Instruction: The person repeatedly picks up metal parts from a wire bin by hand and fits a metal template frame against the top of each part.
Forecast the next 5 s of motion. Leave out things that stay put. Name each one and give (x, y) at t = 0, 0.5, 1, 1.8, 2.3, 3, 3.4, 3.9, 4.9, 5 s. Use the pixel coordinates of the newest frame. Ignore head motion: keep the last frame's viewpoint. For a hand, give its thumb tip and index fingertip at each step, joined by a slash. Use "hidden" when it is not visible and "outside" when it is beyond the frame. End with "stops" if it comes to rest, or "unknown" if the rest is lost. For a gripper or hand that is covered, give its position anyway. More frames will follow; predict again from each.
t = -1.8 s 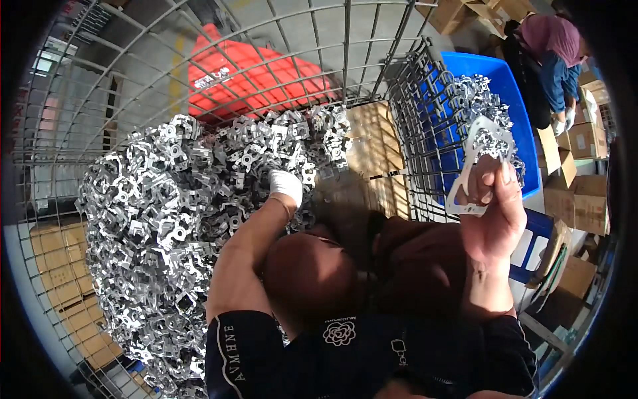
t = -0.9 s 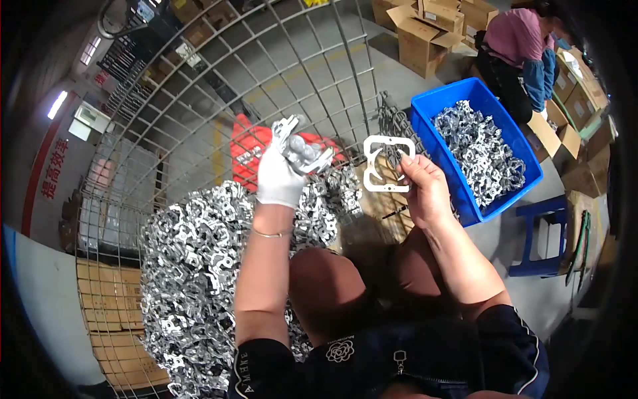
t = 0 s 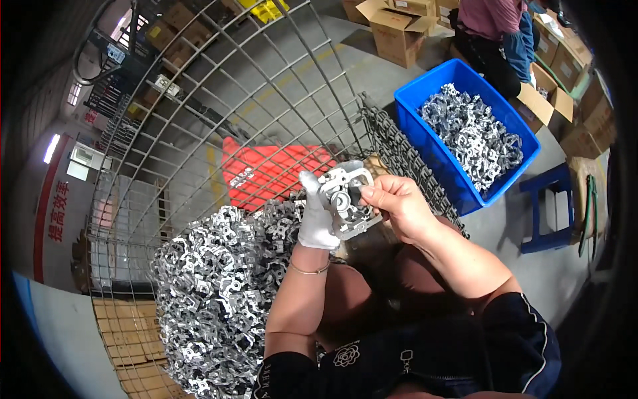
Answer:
flat metal template frame: (354, 201) (357, 202) (353, 204) (373, 180) (389, 159) (367, 175) (362, 173) (379, 158) (358, 188) (357, 189)
handful of metal brackets: (341, 198) (345, 197) (343, 199) (355, 186) hidden hidden hidden hidden hidden hidden
handful of metal brackets: hidden hidden hidden hidden hidden (308, 202) (291, 179) (317, 158) (351, 190) (351, 190)
left hand: (302, 172)/(356, 167) (304, 173)/(358, 168) (307, 172)/(357, 169) (341, 166)/(369, 166) (330, 155)/(328, 153) (316, 213)/(315, 200) (293, 175)/(289, 172) (281, 149)/(310, 134) (315, 163)/(361, 151) (315, 163)/(361, 153)
right hand: (365, 191)/(371, 202) (366, 187)/(372, 200) (365, 189)/(373, 204) (390, 175)/(387, 190) (412, 154)/(407, 164) (389, 169)/(385, 175) (376, 164)/(377, 181) (398, 153)/(393, 165) (372, 175)/(375, 190) (371, 176)/(375, 190)

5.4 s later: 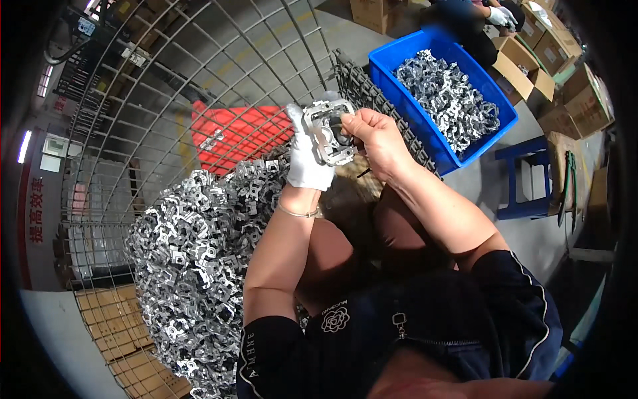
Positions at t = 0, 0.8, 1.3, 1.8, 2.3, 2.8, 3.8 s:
flat metal template frame: (332, 133) (384, 98) (356, 112) (337, 115) (349, 120) (329, 143) (325, 141)
handful of metal brackets: hidden hidden hidden (257, 171) (290, 133) (320, 145) (321, 145)
left hand: (291, 108)/(335, 99) (333, 94)/(330, 90) (279, 193)/(279, 192) (265, 179)/(258, 175) (260, 102)/(285, 100) (279, 115)/(332, 114) (281, 115)/(329, 115)
right hand: (344, 117)/(348, 132) (406, 94)/(402, 99) (377, 102)/(373, 110) (356, 108)/(359, 124) (370, 106)/(368, 121) (343, 128)/(343, 138) (339, 124)/(344, 140)

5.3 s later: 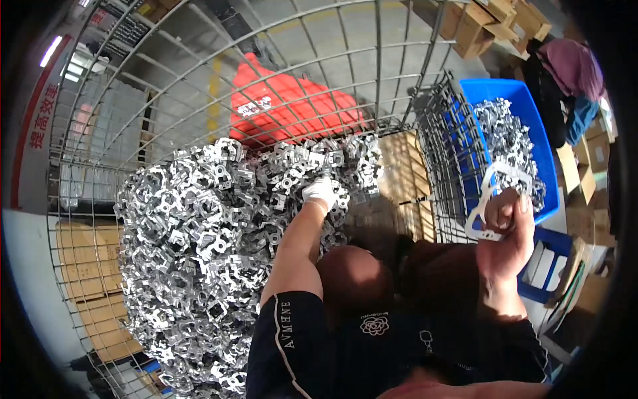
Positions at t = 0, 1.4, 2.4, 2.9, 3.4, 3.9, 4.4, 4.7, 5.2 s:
flat metal template frame: (496, 201) (491, 189) (478, 201) (459, 216) (457, 217) (446, 202) (484, 239) (499, 212) (487, 199)
handful of metal brackets: hidden (295, 158) (415, 187) (446, 206) (449, 210) (443, 204) (471, 177) (486, 150) hidden
left hand: (339, 194)/(325, 183) (291, 148)/(286, 146) (382, 129)/(441, 152) (423, 152)/(474, 172) (427, 151)/(477, 174) (423, 147)/(469, 170) (457, 162)/(466, 191) (479, 97)/(483, 131) (335, 232)/(334, 221)
right hand: (526, 200)/(511, 214) (514, 189)/(507, 199) (501, 192)/(495, 199) (482, 207)/(473, 219) (478, 204)/(469, 222) (466, 192)/(459, 211) (493, 241)/(491, 257) (516, 215)/(506, 234) (513, 206)/(504, 219)

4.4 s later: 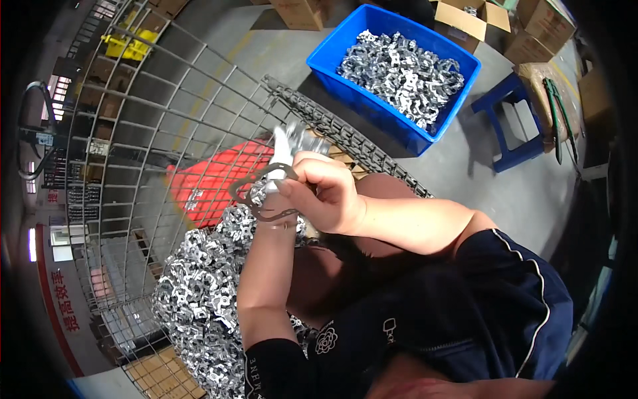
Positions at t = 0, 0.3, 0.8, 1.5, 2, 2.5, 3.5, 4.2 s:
flat metal template frame: (267, 193) (280, 163) (285, 158) (277, 170) (274, 177) (268, 187) (268, 183) (272, 182)
handful of metal brackets: (302, 143) (292, 117) hidden hidden hidden hidden hidden hidden
handful of metal brackets: hidden hidden hidden (241, 226) (251, 190) (259, 187) (264, 188) (268, 190)
left hand: (283, 145)/(305, 155) (254, 97)/(277, 110) (305, 242)/(299, 236) (243, 222)/(236, 215) (211, 178)/(246, 160) (225, 180)/(256, 158) (223, 180)/(258, 157) (231, 176)/(269, 161)
right hand: (283, 186)/(303, 194) (298, 151)/(314, 166) (297, 145)/(302, 159) (285, 160)/(296, 172) (288, 158)/(291, 170) (278, 168)/(287, 180) (274, 166)/(285, 182) (279, 166)/(286, 171)

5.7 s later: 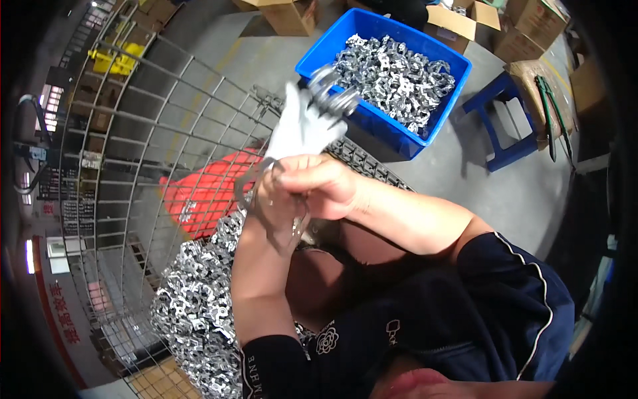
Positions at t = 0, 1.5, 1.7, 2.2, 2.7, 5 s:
flat metal template frame: (271, 204) (275, 178) (276, 177) (286, 183) (268, 197) (291, 154)
handful of metal brackets: hidden hidden hidden (271, 263) (209, 217) hidden
left hand: (287, 84)/(325, 85) (312, 268)/(309, 259) (315, 268)/(310, 257) (276, 265)/(268, 266) (171, 222)/(199, 204) (179, 108)/(205, 97)
right hand: (288, 179)/(286, 190) (258, 166)/(276, 176) (261, 166)/(278, 177) (266, 162)/(280, 176) (270, 180)/(274, 187) (303, 147)/(301, 156)

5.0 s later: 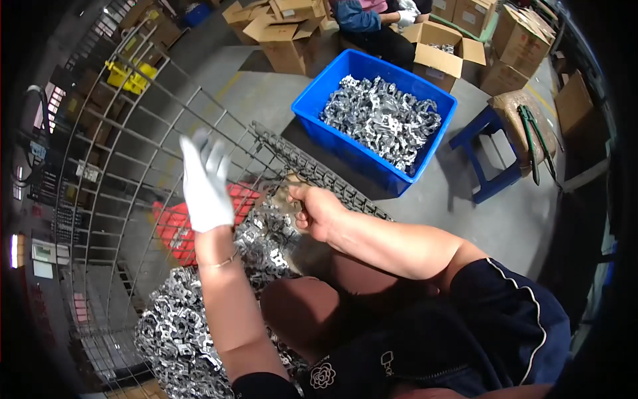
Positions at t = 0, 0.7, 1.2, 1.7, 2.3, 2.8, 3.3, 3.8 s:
flat metal template frame: (282, 194) (284, 197) (285, 192) (284, 200) (280, 183) (260, 215) (253, 240) (258, 242)
handful of metal brackets: hidden hidden hidden hidden (235, 286) (201, 246) (250, 241) (252, 242)
left hand: (181, 143)/(203, 134) (292, 282)/(283, 272) (284, 291)/(271, 278) (269, 298)/(266, 294) (255, 290)/(230, 292) (198, 251)/(203, 237) (213, 234)/(246, 214) (218, 234)/(245, 216)
right hand: (294, 187)/(292, 195) (296, 187)/(296, 194) (300, 184)/(298, 188) (293, 187)/(294, 196) (290, 175)/(291, 183) (271, 197)/(271, 206) (260, 218)/(269, 230) (260, 224)/(271, 234)

